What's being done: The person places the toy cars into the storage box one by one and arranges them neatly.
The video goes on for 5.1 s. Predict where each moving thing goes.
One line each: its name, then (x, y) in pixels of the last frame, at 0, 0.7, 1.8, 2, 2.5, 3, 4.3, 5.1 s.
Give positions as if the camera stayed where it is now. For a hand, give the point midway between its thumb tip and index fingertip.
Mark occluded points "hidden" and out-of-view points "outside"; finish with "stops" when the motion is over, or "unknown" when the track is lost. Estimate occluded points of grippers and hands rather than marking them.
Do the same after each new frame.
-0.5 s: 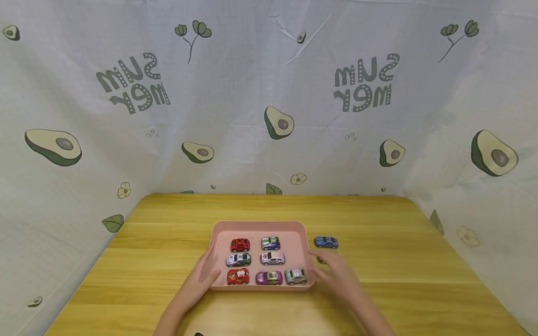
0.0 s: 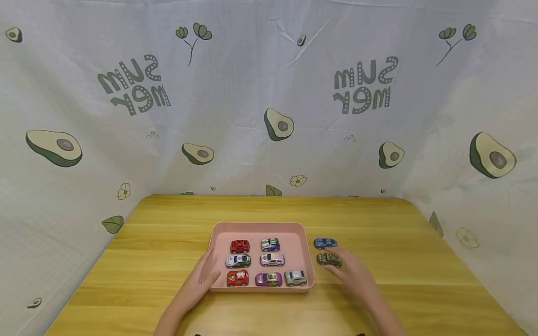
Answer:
green camouflage toy car: (329, 259) (329, 259) (327, 259) (328, 258) (328, 257) (314, 251) (292, 257) (292, 258)
right hand: (336, 259) (343, 262) (339, 260) (340, 260) (340, 257) (325, 253) (303, 258) (303, 258)

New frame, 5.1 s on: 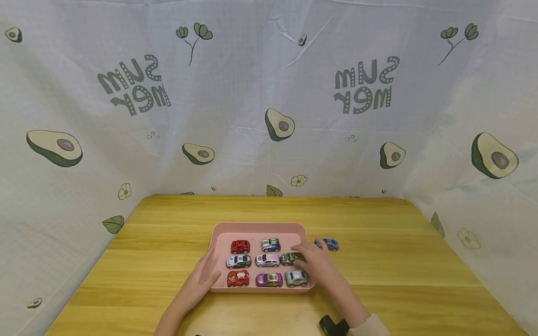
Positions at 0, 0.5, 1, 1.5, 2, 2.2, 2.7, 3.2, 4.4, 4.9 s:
blue toy car: (327, 245) (327, 245) (327, 245) (326, 244) (325, 243) (325, 244) (324, 241) (317, 235) (292, 242) (290, 243)
right hand: (303, 259) (314, 251) (332, 244) (338, 244) (338, 245) (339, 244) (337, 242) (329, 236) (301, 241) (301, 245)

